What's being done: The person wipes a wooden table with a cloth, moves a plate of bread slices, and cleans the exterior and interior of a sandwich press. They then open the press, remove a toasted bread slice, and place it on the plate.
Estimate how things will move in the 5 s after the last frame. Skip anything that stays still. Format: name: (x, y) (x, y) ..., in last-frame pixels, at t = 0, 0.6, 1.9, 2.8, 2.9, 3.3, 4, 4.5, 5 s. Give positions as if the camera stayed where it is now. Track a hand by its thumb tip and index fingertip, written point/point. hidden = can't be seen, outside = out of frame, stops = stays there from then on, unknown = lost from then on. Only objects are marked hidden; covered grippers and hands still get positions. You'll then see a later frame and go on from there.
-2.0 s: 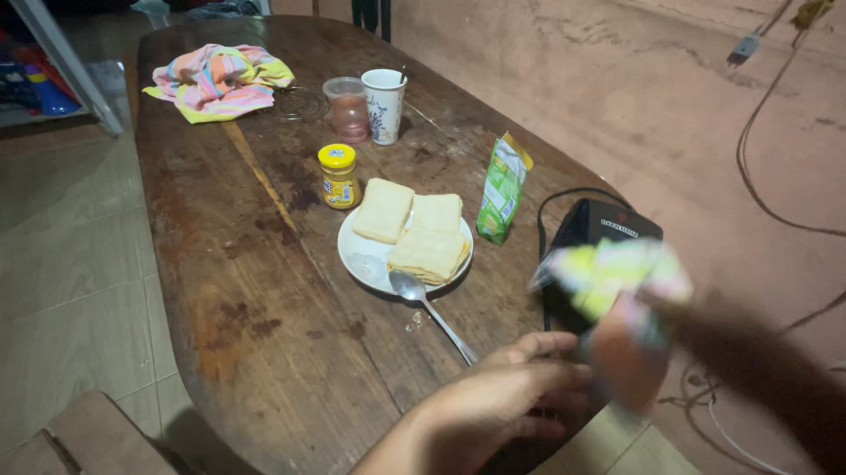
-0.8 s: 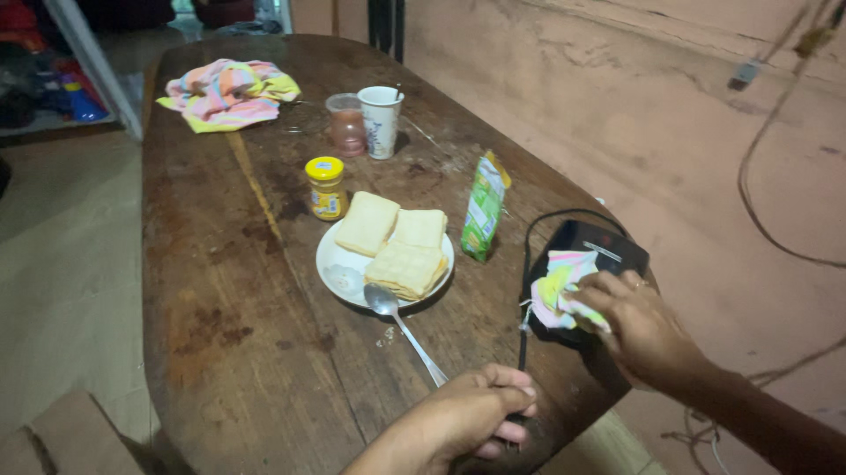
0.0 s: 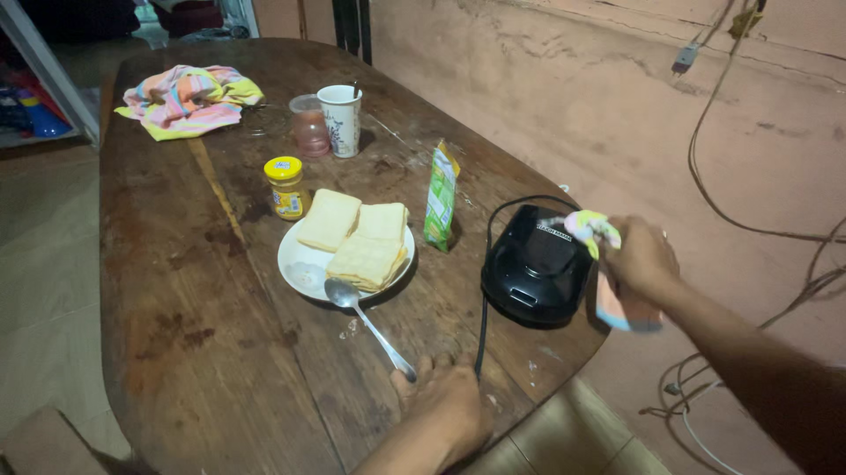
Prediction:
small pastel striped cloth: (601, 251) (551, 219) (584, 190) (547, 202) (530, 266) (506, 364) (510, 395) (504, 369) (547, 278)
black sandwich press with cord: (537, 267) (537, 267) (537, 267) (537, 267) (537, 267) (556, 261) (549, 260) stops
left hand: (489, 399)/(467, 352) (496, 419)/(455, 357) (580, 210)/(537, 157) (520, 323)/(501, 319) (489, 294)/(499, 308) (481, 369)/(461, 333) (485, 395)/(471, 381) (496, 351)/(503, 364) (402, 346)/(401, 349)
right hand: (599, 235)/(608, 225) (548, 215)/(550, 202) (589, 168)/(575, 148) (546, 173)/(548, 162) (521, 271)/(513, 244) (542, 303)/(553, 242) (536, 299)/(543, 244) (510, 387)/(498, 340) (549, 276)/(545, 255)

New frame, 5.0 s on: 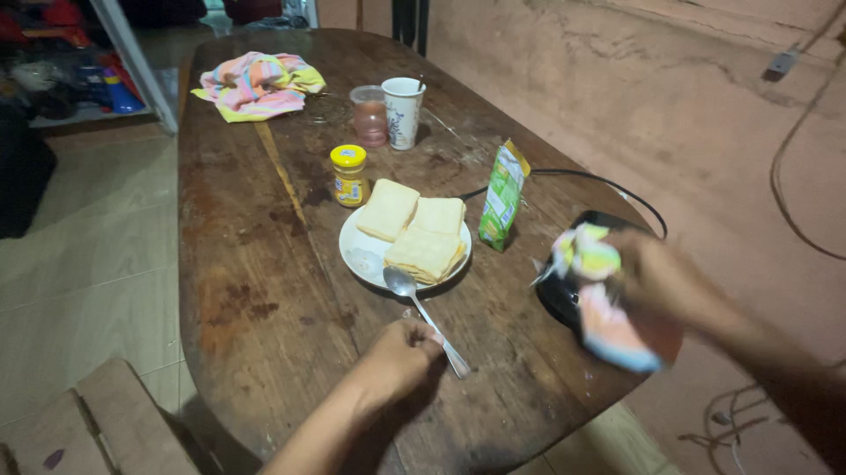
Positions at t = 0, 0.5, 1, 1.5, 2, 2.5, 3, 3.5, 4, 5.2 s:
small pastel striped cloth: (595, 284) (572, 322) (543, 306) (475, 270) (555, 324) (486, 296) (577, 356) outside (343, 376) (319, 288)
green chicken spread pouch: (502, 195) (502, 195) (502, 195) (502, 195) (502, 195) (502, 195) (502, 195) (502, 195) (502, 195) (496, 255)
left hand: (444, 338)/(442, 341) (453, 360)/(460, 369) (491, 323)/(489, 297) (511, 366)/(521, 294) (473, 422)/(496, 362) (580, 408)/(591, 307) outside/(513, 431) (456, 459)/(488, 469) (361, 341)/(348, 342) (492, 283)/(495, 274)
right hand: (598, 282)/(594, 261) (589, 323)/(579, 298) (527, 313)/(530, 307) (560, 281)/(462, 284) (532, 363)/(547, 343) (529, 322)/(516, 293) (578, 403)/(578, 377) outside (572, 282)/(572, 266) (424, 123)/(439, 148)

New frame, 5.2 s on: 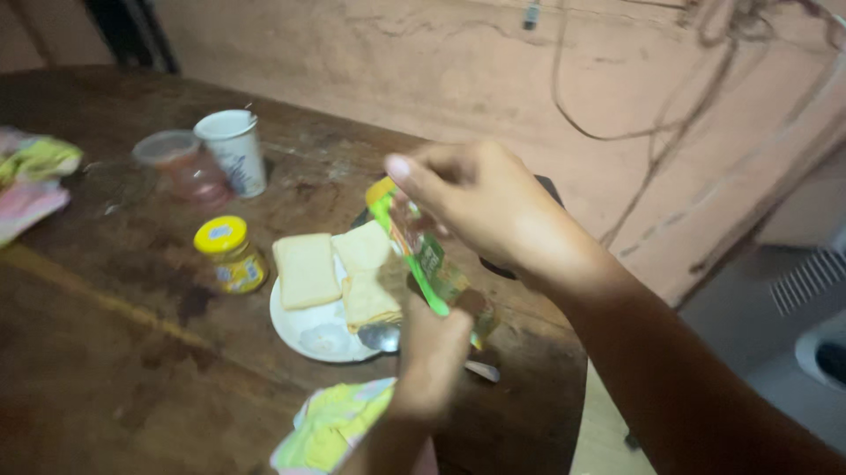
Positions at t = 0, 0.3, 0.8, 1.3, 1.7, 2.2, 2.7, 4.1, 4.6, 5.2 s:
green chicken spread pouch: (426, 257) (469, 270) (414, 203) (371, 265) (371, 285) (330, 274) (356, 270) (324, 240) (315, 240) (286, 204)
left hand: (475, 291)/(458, 279) (502, 279)/(469, 254) (452, 238)/(422, 223) (360, 278)/(378, 281) (364, 287)/(364, 269) (339, 288)/(372, 284) (362, 284)/(393, 280) (264, 223)/(313, 227) (234, 220)/(307, 225) (234, 181)/(266, 189)
right hand: (376, 170)/(378, 187) (325, 124)/(332, 144) outside/(269, 18) (382, 313)/(384, 260) (360, 241)/(365, 216) (391, 249)/(408, 207) (413, 205)/(417, 169) (360, 220)/(368, 245) (355, 221)/(351, 240) (322, 197)/(324, 197)

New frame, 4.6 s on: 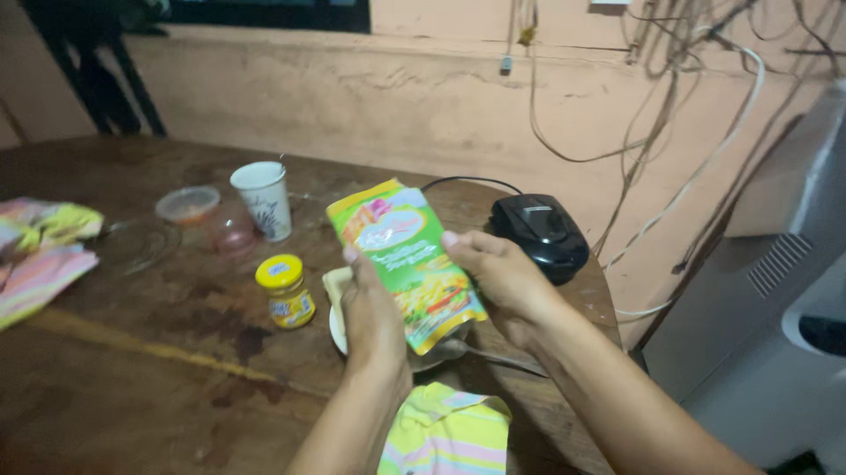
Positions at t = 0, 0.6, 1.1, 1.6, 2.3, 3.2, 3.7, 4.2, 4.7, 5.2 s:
small pastel striped cloth: (447, 433) (447, 433) (447, 433) (453, 444) (398, 474) outside outside outside outside outside
green chicken spread pouch: (407, 267) (380, 239) (339, 190) (322, 234) stops
white plate of bread slices: (344, 314) (344, 314) (344, 314) (344, 314) (344, 314) (344, 314) (344, 314) (425, 319) (431, 325) (392, 340)
metal tablespoon: (486, 356) (486, 356) (486, 356) (486, 356) (486, 356) (489, 345) (486, 317) (437, 352) (445, 359) (402, 376)
left hand: (352, 254)/(402, 254) (350, 220)/(366, 227) (317, 300)/(294, 283) (377, 446)/(356, 411) (356, 414)/(336, 400) (425, 406)/(415, 406) (423, 387)/(416, 406) (373, 340)/(396, 351) (388, 362)/(404, 352) (324, 385)/(344, 385)
right hand: (450, 243)/(445, 261) (423, 226)/(417, 228) (367, 186)/(365, 187) (352, 238)/(351, 237) (440, 454)/(458, 464) (504, 397)/(503, 379) (522, 348)/(512, 360) (463, 372)/(470, 388) (551, 382)/(563, 370) (498, 452)/(486, 391)

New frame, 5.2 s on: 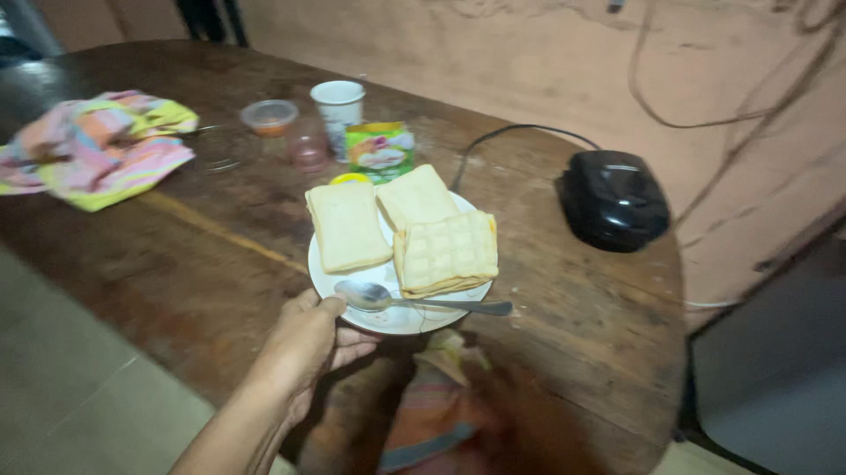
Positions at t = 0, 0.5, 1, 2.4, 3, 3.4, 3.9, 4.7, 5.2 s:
small pastel striped cloth: (443, 402) (571, 285) (509, 237) (633, 323) (555, 411) (458, 394) (428, 293) (501, 391) (395, 249)
green chicken spread pouch: (381, 149) (381, 149) (381, 149) (381, 149) (381, 149) (381, 149) (381, 149) (381, 149) (365, 161)
yellow-lidded cheese spread jar: (349, 181) (349, 181) (349, 181) (349, 181) (349, 181) (349, 181) (349, 181) (349, 181) (345, 210)
white plate of bread slices: (400, 257) (346, 240) (293, 212) (464, 206) (526, 269) (539, 285) stops
metal tablespoon: (416, 302) (373, 288) (322, 260) (475, 251) (527, 312) (538, 330) (532, 329) (522, 327) (522, 327)
left hand: (339, 291)/(360, 297) (283, 281)/(309, 284) (232, 252)/(265, 261) (402, 223)/(423, 228) (477, 283)/(503, 291) (507, 302)/(520, 311) (446, 278)/(479, 297) (362, 274)/(361, 264) (375, 238)/(329, 212)
right hand: (498, 397)/(501, 339) (552, 291)/(573, 272) (518, 228)/(516, 215) (633, 343)/(638, 315) (605, 393)/(583, 386) (462, 423)/(488, 376) (457, 248)/(458, 262) (544, 436)/(521, 377) (425, 258)/(425, 224)

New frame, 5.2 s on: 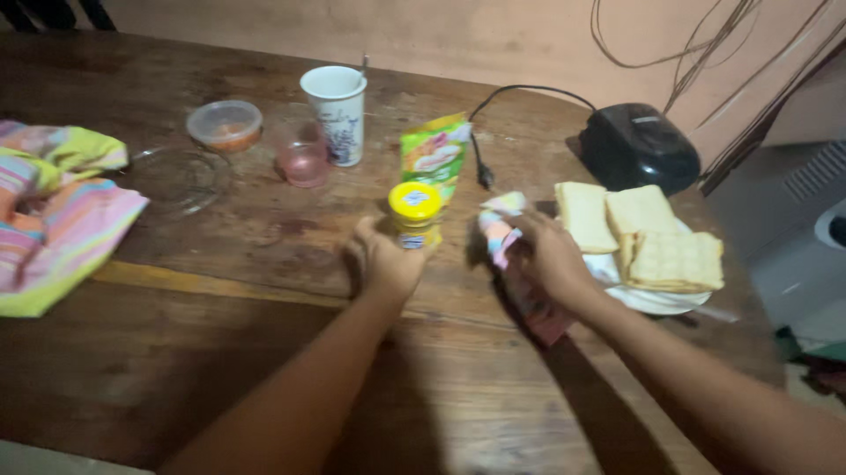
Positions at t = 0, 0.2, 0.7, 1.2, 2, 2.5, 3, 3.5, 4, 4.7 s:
small pastel striped cloth: (513, 251) (481, 276) (531, 364) (632, 368) (459, 269) (652, 396) (619, 387) (445, 278) (292, 258) (350, 461)
green chicken spread pouch: (435, 156) (453, 147) (442, 150) (531, 147) (519, 152) stops
yellow-lidded cheese spread jar: (415, 216) (434, 212) (429, 216) (507, 213) (500, 222) stops
left hand: (438, 239)/(367, 219) (447, 252)/(382, 191) (446, 249)/(431, 195) (516, 247)/(502, 194) (410, 259)/(399, 240) (346, 306)/(355, 342) (339, 470)/outside (355, 468)/outside outside outside
right hand: (513, 249)/(504, 213) (493, 317)/(490, 275) (536, 396)/(545, 369) (615, 402)/(641, 378) (460, 283)/(453, 249) (640, 422)/(636, 372) (600, 398)/(608, 359) (442, 299)/(447, 263) (303, 266)/(287, 243) (384, 464)/(384, 450)

